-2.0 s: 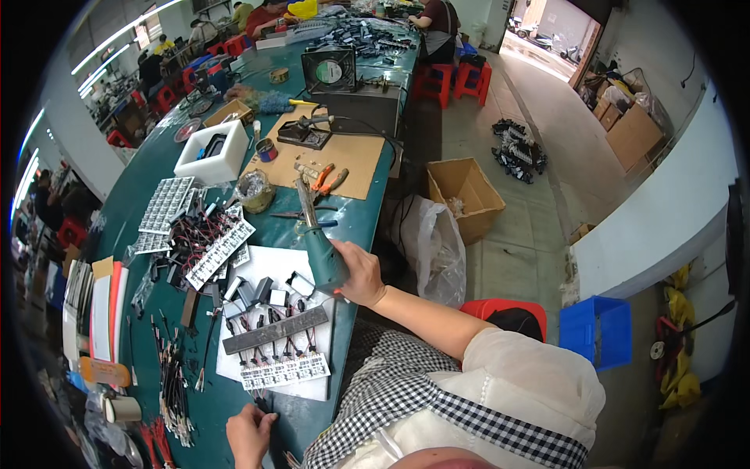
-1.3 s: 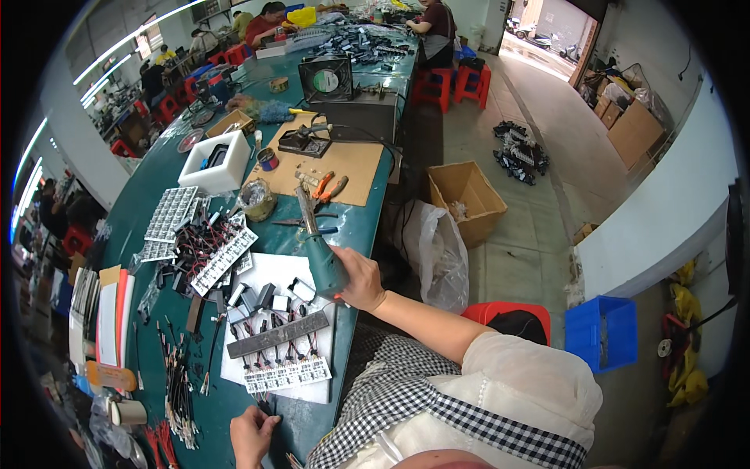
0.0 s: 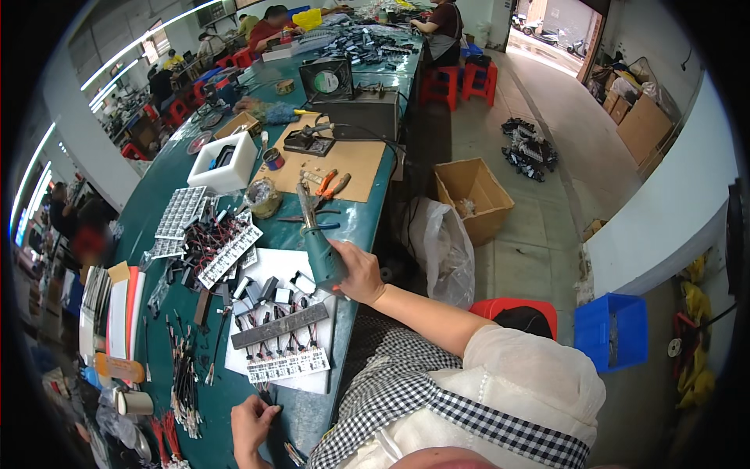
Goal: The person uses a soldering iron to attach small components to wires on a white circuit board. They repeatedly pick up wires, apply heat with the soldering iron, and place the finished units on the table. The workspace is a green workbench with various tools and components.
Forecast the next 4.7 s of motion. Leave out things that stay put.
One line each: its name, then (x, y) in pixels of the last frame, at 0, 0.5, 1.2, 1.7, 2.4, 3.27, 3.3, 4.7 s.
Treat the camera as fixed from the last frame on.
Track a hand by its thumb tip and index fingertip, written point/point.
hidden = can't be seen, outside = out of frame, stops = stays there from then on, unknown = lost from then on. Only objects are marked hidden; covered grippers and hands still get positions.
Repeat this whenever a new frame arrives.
green soldering gun with orange trigger: (321, 254) (322, 252) (324, 253) (324, 253) (321, 252) hidden hidden (336, 240)
left hand: (277, 409)/(265, 414) (276, 408)/(266, 413) (277, 409)/(265, 413) (276, 408)/(266, 413) (275, 407)/(264, 412) (273, 404)/(263, 409) (273, 404)/(263, 409) (292, 404)/(277, 403)

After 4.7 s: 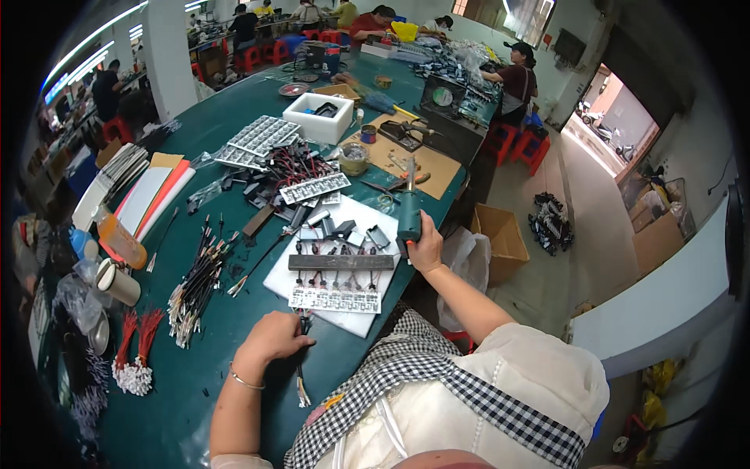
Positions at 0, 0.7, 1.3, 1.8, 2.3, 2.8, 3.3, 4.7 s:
green soldering gun with orange trigger: (409, 215) (427, 209) (456, 204) (481, 203) (368, 231) (367, 238) (367, 235) (425, 278)
black cable with colored wire ends: hidden hidden hidden (204, 242) (339, 303) (346, 310) (342, 307) (312, 322)
left hand: (312, 343)/(294, 338) (304, 357)/(288, 348) (219, 268)/(211, 263) (209, 244)/(200, 238) (348, 304)/(338, 301) (356, 311)/(348, 306) (349, 303)/(343, 303) (314, 312)/(312, 322)
right hand: (412, 235)/(421, 208) (412, 222)/(428, 209) (437, 226)/(443, 221) (452, 234)/(461, 206) (358, 285)/(353, 269) (357, 298)/(352, 258) (358, 298)/(353, 259) (426, 324)/(417, 298)

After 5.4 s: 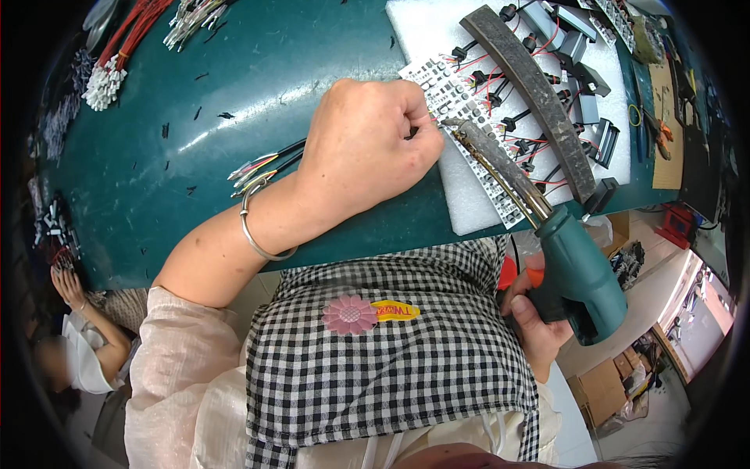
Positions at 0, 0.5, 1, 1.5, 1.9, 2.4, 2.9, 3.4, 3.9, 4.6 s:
green soldering gun with orange trigger: (572, 256) (567, 263) (594, 277) (583, 276) (566, 263) (577, 265) (608, 280) (606, 283) (586, 280) (555, 270)
black cable with colored wire ends: (410, 131) (412, 130) (413, 131) (414, 138) (415, 139) (417, 138) (411, 137) (427, 131) (412, 139) (417, 139)
left hand: (429, 118)/(410, 132) (430, 118)/(410, 129) (429, 119)/(413, 130) (431, 127)/(419, 130) (431, 127)/(419, 133) (431, 126)/(416, 132) (427, 138)/(417, 131) (430, 127)/(419, 134) (436, 132)/(418, 140) (436, 132)/(421, 135)
right hand: (505, 298)/(534, 256) (505, 297)/(530, 269) (526, 317)/(559, 263) (518, 312)/(549, 264) (502, 301)/(529, 269) (512, 304)/(544, 267) (546, 320)/(569, 262) (545, 323)/(568, 262) (523, 316)/(552, 267) (493, 302)/(512, 283)

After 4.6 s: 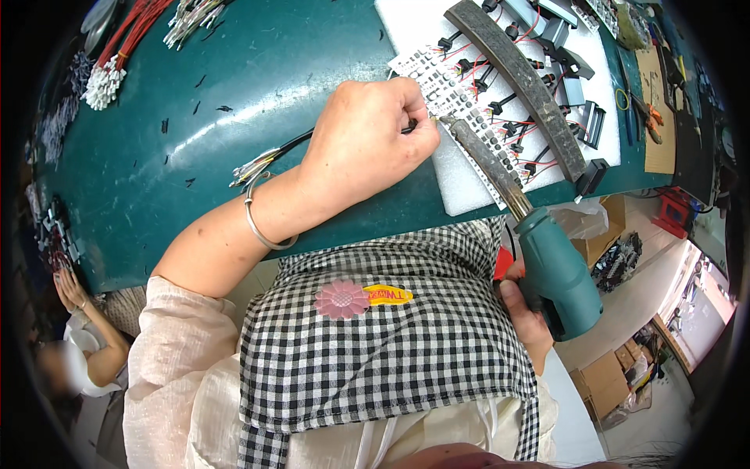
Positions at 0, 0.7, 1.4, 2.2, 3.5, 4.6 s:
green soldering gun with orange trigger: (551, 253) (610, 263) (593, 271) (576, 261) (614, 262) (615, 229)
black cable with colored wire ends: (408, 125) (407, 126) (425, 130) (424, 133) (425, 133) (327, 130)
left hand: (426, 119)/(411, 122) (426, 117)/(411, 121) (424, 133)/(425, 119) (424, 130)/(425, 121) (425, 128)/(423, 124) outside
right hand: (491, 288)/(509, 268) (542, 307)/(568, 248) (534, 308)/(558, 253) (515, 301)/(541, 250) (552, 301)/(570, 239) (554, 258)/(582, 201)

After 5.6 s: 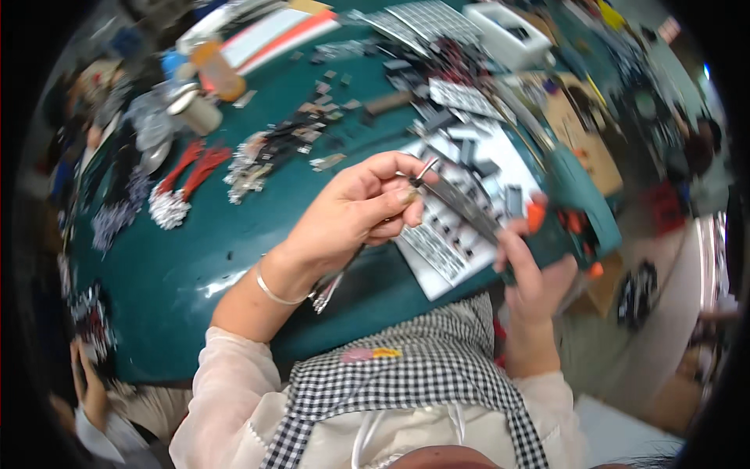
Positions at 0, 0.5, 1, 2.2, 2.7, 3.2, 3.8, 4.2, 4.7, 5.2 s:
green soldering gun with orange trigger: (574, 197) (541, 187) (537, 184) (527, 191) (529, 190) (529, 190) (521, 194) (521, 197) (525, 196) (526, 193)
black cable with colored wire ends: (357, 250) (439, 239) (426, 257) (428, 266) (431, 270) (455, 252) (451, 250) stops
left hand: (414, 188)/(433, 176) (454, 238)/(461, 243) (449, 266)/(448, 243) (452, 269)/(449, 256) (454, 270)/(453, 259) (455, 249)/(453, 248) (449, 249)/(446, 251) (451, 248)/(448, 249) (447, 237)/(453, 248) (448, 238)/(457, 249)
right hand: (509, 235)/(533, 195) (478, 243)/(501, 196) (471, 249)/(498, 197) (464, 262)/(491, 207) (470, 256)/(496, 204) (469, 250)/(495, 203) (469, 251)/(491, 210) (467, 256)/(491, 212) (473, 254)/(491, 216) (468, 250)/(493, 210)

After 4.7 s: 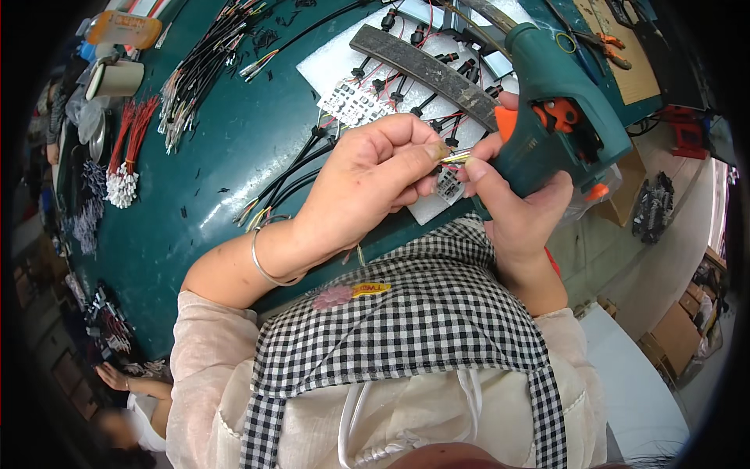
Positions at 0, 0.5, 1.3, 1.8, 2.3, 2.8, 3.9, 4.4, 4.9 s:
green soldering gun with orange trigger: (555, 82) (559, 78) (560, 87) (554, 92) (551, 79) (586, 134) (556, 215) (557, 226) (561, 226)
black cable with colored wire ends: (436, 166) (437, 166) (447, 163) (445, 166) (409, 190) (347, 174) (363, 161) stops
left hand: (433, 141)/(445, 155) (435, 143)/(451, 158) (444, 151)/(450, 166) (441, 146)/(445, 162) (452, 184)/(446, 183) (366, 167)/(357, 178) (373, 147)/(364, 160) unknown
right hand: (477, 162)/(502, 106) (469, 158)/(506, 98) (467, 158)/(485, 140) (463, 169)/(480, 147) (482, 164)/(498, 98) (528, 202)/(538, 132) (508, 275)/(521, 232) (510, 280)/(520, 251) (516, 281)/(533, 241)

